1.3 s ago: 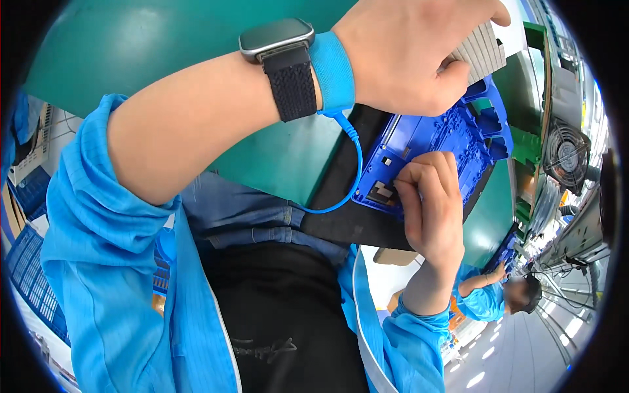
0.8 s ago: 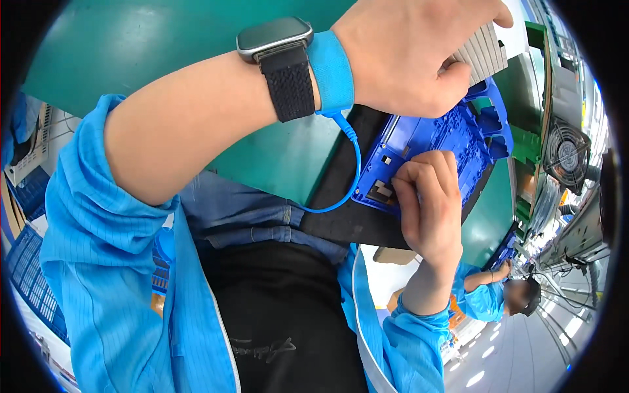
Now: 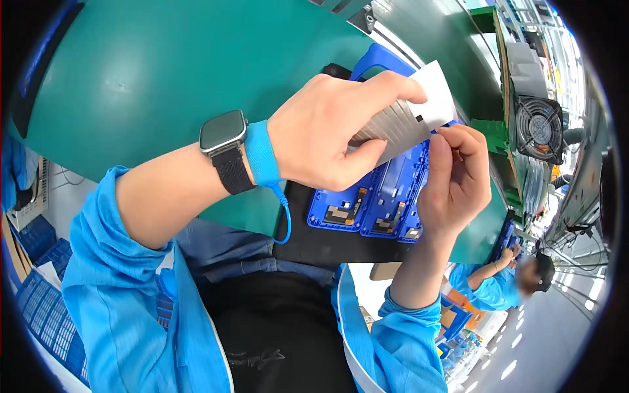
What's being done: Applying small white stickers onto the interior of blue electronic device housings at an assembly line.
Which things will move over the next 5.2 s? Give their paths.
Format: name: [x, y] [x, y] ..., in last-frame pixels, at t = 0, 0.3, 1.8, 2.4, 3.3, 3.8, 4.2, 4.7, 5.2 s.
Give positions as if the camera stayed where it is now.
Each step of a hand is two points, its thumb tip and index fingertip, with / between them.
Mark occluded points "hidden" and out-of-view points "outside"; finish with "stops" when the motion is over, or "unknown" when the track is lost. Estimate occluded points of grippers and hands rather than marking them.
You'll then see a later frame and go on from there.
sheet of small gray-white stickers: [405, 118] [399, 124] [385, 105] stops
left hand: [369, 139]/[410, 96] [367, 142]/[412, 103] [376, 104]/[389, 57] [383, 110]/[414, 67] [383, 108]/[412, 66] [381, 109]/[411, 66] [376, 103]/[388, 59] [381, 108]/[408, 63] [381, 108]/[409, 60]
right hand: [435, 135]/[441, 134] [422, 126]/[422, 125] [391, 200]/[393, 197] [392, 201]/[394, 197] [396, 203]/[397, 198] [394, 204]/[396, 199] [401, 215]/[403, 213] stops

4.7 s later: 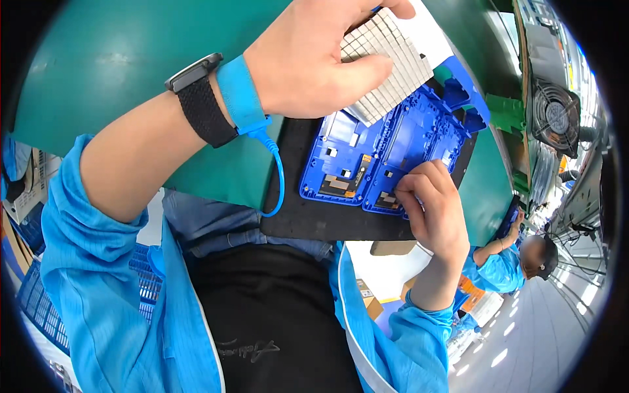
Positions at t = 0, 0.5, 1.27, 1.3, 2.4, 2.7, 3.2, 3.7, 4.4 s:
sheet of small gray-white stickers: [393, 60] [398, 61] [399, 87] [399, 85] [389, 68] [396, 77] [395, 81] [398, 83] [402, 87]
left hand: [392, 62]/[427, 12] [393, 62]/[427, 11] [371, 96]/[417, 58] [371, 95]/[417, 56] [382, 75]/[416, 36] [383, 71]/[433, 28] [411, 86]/[441, 31] unknown
right hand: [405, 192]/[406, 189] [406, 190]/[409, 186] [428, 98]/[433, 98] [426, 98]/[432, 98] [435, 187]/[437, 186] [428, 189]/[430, 187] [427, 189]/[429, 187] [428, 189]/[431, 187] [431, 205]/[433, 200]

